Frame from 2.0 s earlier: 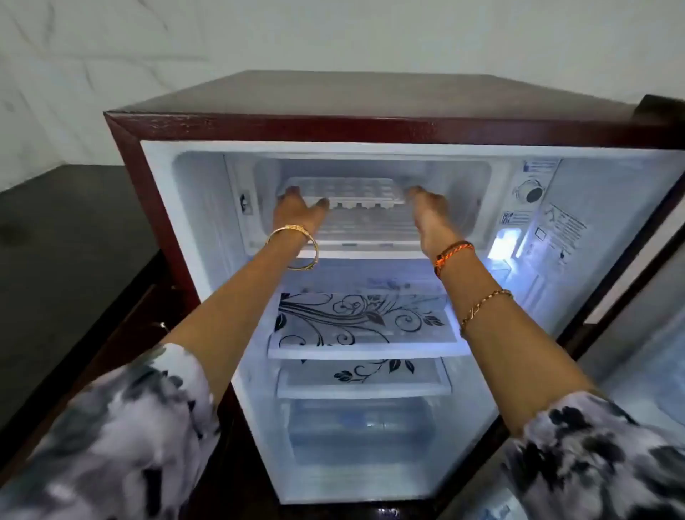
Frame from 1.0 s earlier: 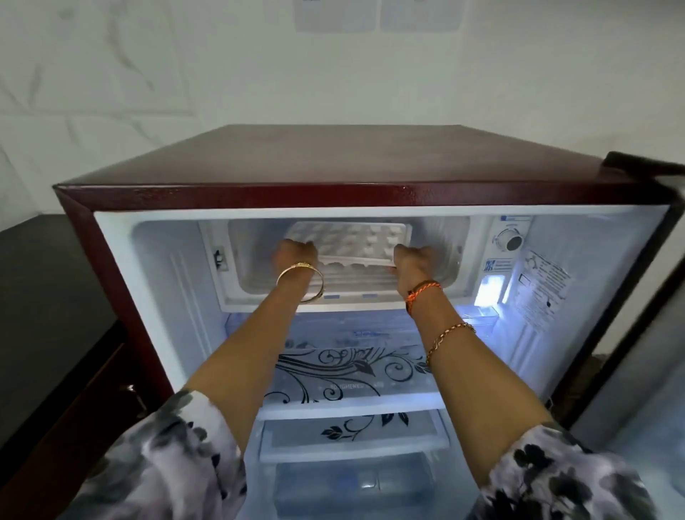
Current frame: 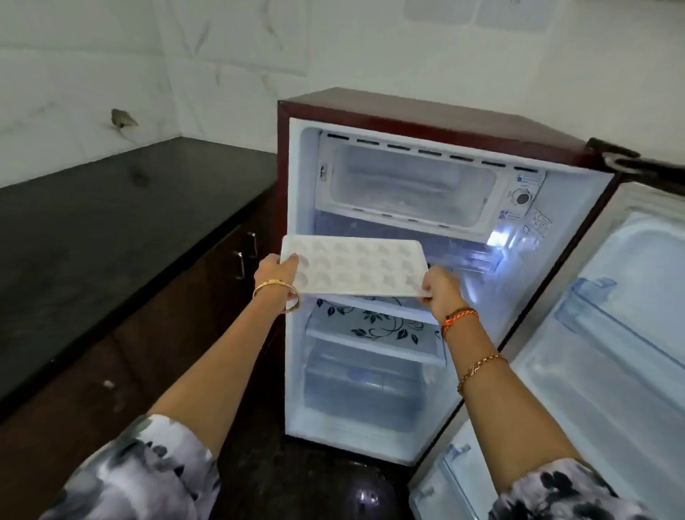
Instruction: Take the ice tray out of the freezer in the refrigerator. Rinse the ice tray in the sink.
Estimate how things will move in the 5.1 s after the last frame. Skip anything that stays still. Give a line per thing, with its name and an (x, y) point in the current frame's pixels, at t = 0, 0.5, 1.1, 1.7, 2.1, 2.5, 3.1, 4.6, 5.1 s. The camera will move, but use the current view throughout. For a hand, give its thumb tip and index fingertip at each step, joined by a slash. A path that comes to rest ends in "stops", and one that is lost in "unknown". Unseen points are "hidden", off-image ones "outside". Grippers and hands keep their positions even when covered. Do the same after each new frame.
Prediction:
white ice cube tray: (355, 266) outside hidden hidden hidden hidden hidden hidden hidden
left hand: (293, 256)/(290, 264) outside unknown
right hand: (428, 288)/(419, 277) (133, 467)/(116, 452) unknown

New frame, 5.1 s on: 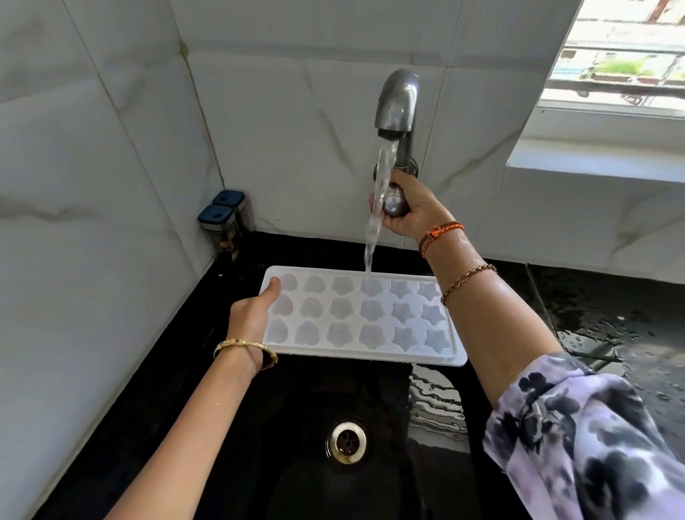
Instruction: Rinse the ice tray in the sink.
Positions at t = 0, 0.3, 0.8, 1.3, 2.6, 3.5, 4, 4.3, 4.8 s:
white ice cube tray: (358, 313) (358, 329) (325, 351) (317, 371) (311, 360) (329, 359) (335, 357) (335, 358) (349, 346)
left hand: (280, 277)/(285, 296) (279, 293)/(274, 316) (248, 341)/(262, 343) (218, 343)/(250, 356) (236, 346)/(249, 356) (257, 339)/(270, 345) (260, 336)/(275, 341) (262, 335)/(278, 344) (276, 323)/(292, 331)
right hand: (375, 177)/(380, 186) (385, 195)/(392, 212) (362, 325)/(384, 290) (362, 335)/(375, 318) (344, 332)/(365, 310) (364, 335)/(357, 306) (366, 331)/(363, 324) (370, 325)/(368, 321) (356, 322)/(348, 315)

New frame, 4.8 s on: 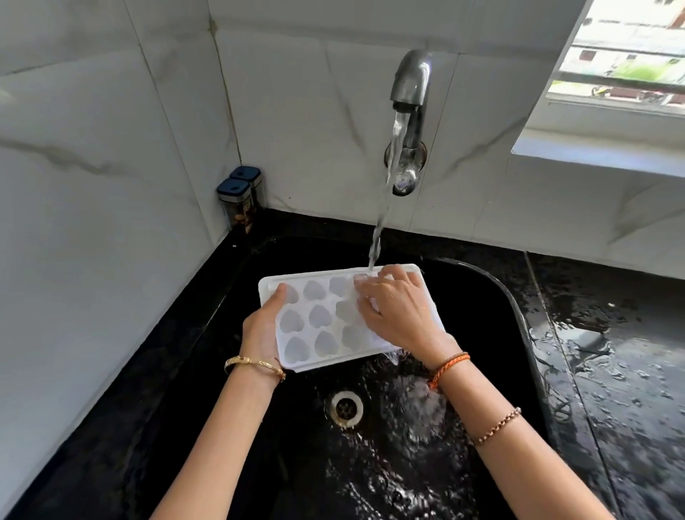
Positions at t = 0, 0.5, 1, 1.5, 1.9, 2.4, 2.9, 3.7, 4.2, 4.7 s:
white ice cube tray: (353, 313) (357, 315) (356, 307) (370, 302) (380, 305) (380, 307) (380, 303) (383, 310) (397, 297) (402, 291)
left hand: (288, 287)/(301, 297) (289, 288)/(303, 297) (290, 286)/(303, 293) (305, 278)/(318, 288) (317, 278)/(329, 289) (320, 277)/(331, 289) (315, 270)/(328, 285) (312, 273)/(331, 291) (330, 257)/(349, 277) (332, 245)/(351, 269)
right hand: (361, 290)/(354, 285) (350, 296)/(355, 279) (350, 290)/(356, 277) (355, 288)/(348, 279) (367, 288)/(366, 285) (373, 295)/(373, 300) (369, 296)/(355, 277) (345, 295)/(343, 284) (361, 280)/(356, 274) (364, 279)/(364, 274)

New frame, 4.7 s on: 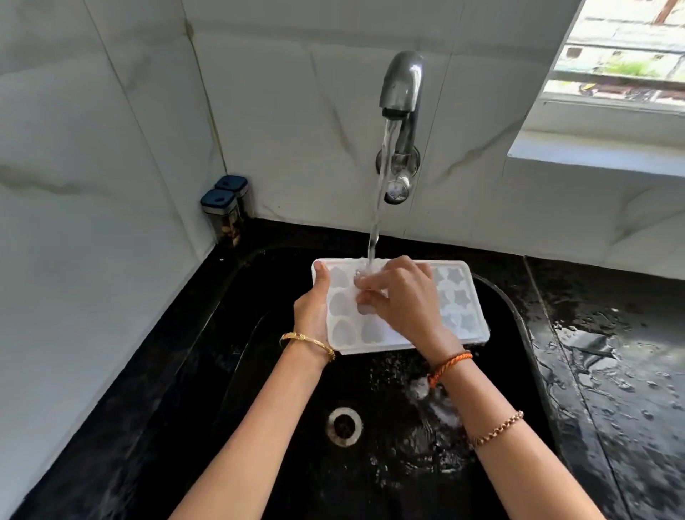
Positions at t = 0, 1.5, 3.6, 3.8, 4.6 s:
right hand: (359, 292)/(358, 286) (351, 277)/(357, 303) (337, 284)/(354, 296) (328, 291)/(339, 298) (347, 295)/(364, 311)

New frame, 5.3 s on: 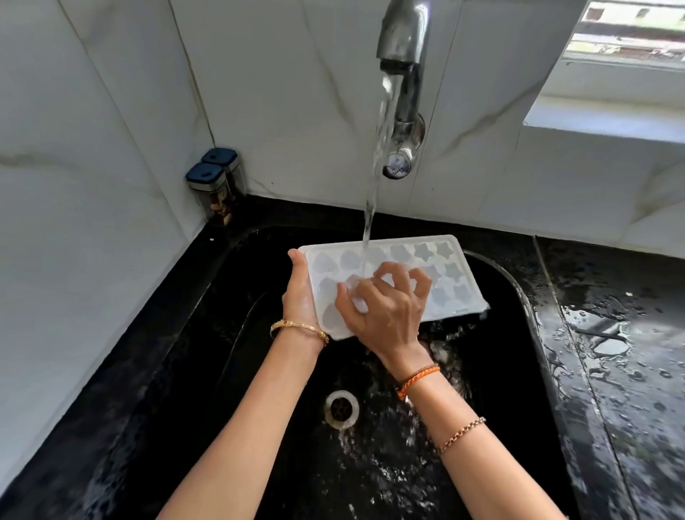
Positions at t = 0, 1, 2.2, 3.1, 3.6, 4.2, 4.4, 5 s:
white ice cube tray: (393, 283) (371, 283) (346, 281) (344, 286) (344, 287) (312, 287) stops
left hand: (297, 246)/(338, 262) (275, 242)/(318, 252) (248, 245)/(288, 251) (244, 254)/(286, 254) (243, 256)/(289, 261) (207, 257)/(253, 259) (205, 261)/(258, 261) (209, 257)/(260, 261)
right hand: (349, 275)/(363, 298) (344, 289)/(361, 291) (345, 294)/(356, 288) (340, 295)/(345, 281) (349, 301)/(369, 286) (329, 294)/(348, 267) (327, 299)/(352, 285) (341, 302)/(343, 275)

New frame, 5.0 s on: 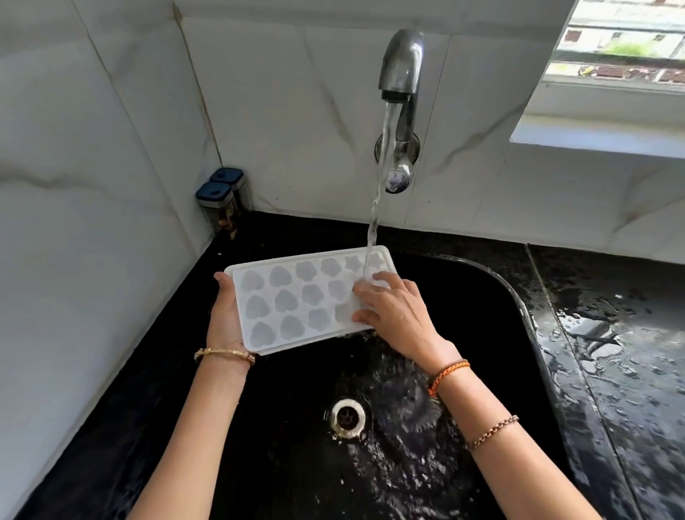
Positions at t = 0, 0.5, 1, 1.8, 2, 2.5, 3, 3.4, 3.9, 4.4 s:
white ice cube tray: (321, 295) (322, 304) (313, 303) (304, 299) (303, 304) (296, 307) (296, 303) (288, 292) (291, 294) (299, 280)
left hand: (223, 268)/(270, 271) (222, 269)/(273, 271) (209, 277)/(255, 278) (198, 274)/(244, 273) (196, 278)/(244, 278) (185, 278)/(237, 279) (186, 285)/(231, 287) (173, 276)/(223, 271) (179, 276)/(227, 273) (183, 268)/(231, 261)
right hand: (348, 308)/(349, 283) (349, 321)/(357, 293) (351, 317)/(377, 292) (346, 304)/(365, 294) (345, 307)/(370, 294) (341, 311)/(360, 305) (363, 319)/(383, 322) (354, 304)/(367, 301) (361, 318)/(376, 307) (377, 303)/(373, 280)

